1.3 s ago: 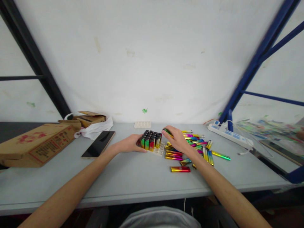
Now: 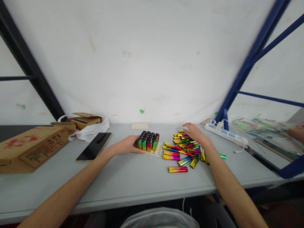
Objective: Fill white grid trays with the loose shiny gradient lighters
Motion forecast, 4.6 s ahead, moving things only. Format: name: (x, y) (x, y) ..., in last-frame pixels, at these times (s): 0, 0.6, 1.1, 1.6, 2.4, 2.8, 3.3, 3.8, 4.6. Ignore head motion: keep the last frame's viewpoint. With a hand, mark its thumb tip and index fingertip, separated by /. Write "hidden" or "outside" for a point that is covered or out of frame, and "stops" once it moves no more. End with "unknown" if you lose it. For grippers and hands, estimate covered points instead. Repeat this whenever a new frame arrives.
silver-gold gradient lighter: hidden (178, 127) (171, 129) (170, 130) (164, 136) (156, 145) stops
right hand: (184, 130)/(182, 128) (180, 126)/(179, 126) (173, 123)/(172, 126) (168, 124)/(170, 135) (162, 129)/(161, 131) (156, 140)/(161, 140) (155, 146)/(158, 142) (166, 132)/(165, 130) (179, 139)/(177, 136)

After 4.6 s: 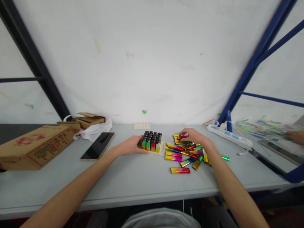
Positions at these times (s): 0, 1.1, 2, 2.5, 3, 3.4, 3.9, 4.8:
magenta-gold gradient lighter: (183, 136) (180, 127) (174, 132) (170, 130) (165, 135) (164, 138) stops
right hand: (181, 140)/(179, 137) (173, 127)/(175, 127) (168, 132)/(175, 137) (165, 130)/(168, 136) (162, 136)/(166, 140) (164, 141)/(165, 140) (172, 144)/(171, 143) (170, 136)/(168, 136)

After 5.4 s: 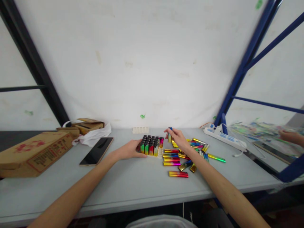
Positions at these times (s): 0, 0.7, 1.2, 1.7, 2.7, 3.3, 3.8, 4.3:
blue-gold gradient lighter: (170, 134) (171, 134) (169, 135) (162, 143) stops
silver-gold gradient lighter: hidden hidden hidden hidden (184, 137) (183, 132) (172, 133) (171, 133)
right hand: (168, 130)/(165, 133) (167, 133)/(170, 140) (165, 133)/(166, 139) (160, 144)/(162, 141) (186, 138)/(181, 137) (183, 134)/(182, 133) (171, 131)/(169, 129) (168, 131)/(170, 136)

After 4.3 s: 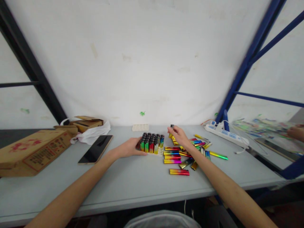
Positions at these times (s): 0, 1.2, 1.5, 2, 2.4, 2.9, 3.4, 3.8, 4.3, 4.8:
silver-gold gradient lighter: (171, 130) (173, 131) (172, 129) (162, 144) stops
silver-gold gradient lighter: hidden hidden hidden hidden hidden (174, 135) (174, 131) (176, 130) (167, 135) (167, 138)
right hand: (168, 128)/(170, 134) (169, 129)/(174, 136) (168, 129)/(169, 134) (161, 142)/(161, 139) (170, 130)/(169, 131) (176, 135)/(174, 135) (174, 126)/(175, 129) (173, 125)/(174, 130) (166, 132)/(170, 140) (163, 132)/(163, 136)

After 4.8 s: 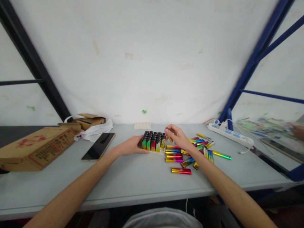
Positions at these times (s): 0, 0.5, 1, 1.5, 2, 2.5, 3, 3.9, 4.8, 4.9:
silver-gold gradient lighter: (169, 136) (163, 145) (163, 145) (163, 145) (163, 146) (163, 146) (163, 146) hidden hidden hidden
red-gold gradient lighter: hidden hidden hidden (176, 142) (177, 129) (175, 129) (174, 130) (170, 136) (163, 146) (163, 146)
right hand: (165, 130)/(166, 134) (161, 141)/(166, 140) (164, 137)/(165, 136) (171, 148)/(172, 147) (170, 131)/(173, 134) (169, 126)/(173, 134) (168, 128)/(173, 135) (162, 136)/(166, 142) (161, 147)/(164, 144) (161, 146)/(164, 144)

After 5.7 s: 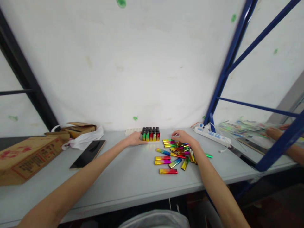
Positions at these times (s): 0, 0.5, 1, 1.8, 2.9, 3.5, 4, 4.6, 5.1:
white grid tray: (133, 132) (133, 132) (139, 150) (147, 147) (148, 146) (147, 150) (147, 146) (144, 146) (150, 149)
green-gold gradient lighter: hidden (167, 140) (168, 134) (163, 132) (151, 139) (146, 140) (140, 140) (136, 139) (141, 142)
blue-gold gradient lighter: (163, 151) (163, 151) (163, 151) (163, 151) hidden hidden hidden (158, 145) (161, 135)
left hand: (148, 144)/(146, 137) (133, 138)/(130, 132) (131, 159)/(132, 156) (140, 155)/(137, 146) (144, 154)/(142, 141) (146, 156)/(145, 142) (142, 152)/(140, 142) (137, 154)/(135, 149) (143, 157)/(140, 151)
right hand: (172, 137)/(172, 137) (170, 141)/(168, 141) (167, 133)/(168, 134) (158, 130)/(162, 137) (150, 138)/(151, 141) (144, 143)/(145, 142) (155, 149)/(155, 148) (160, 145)/(160, 145) (159, 129)/(158, 133)

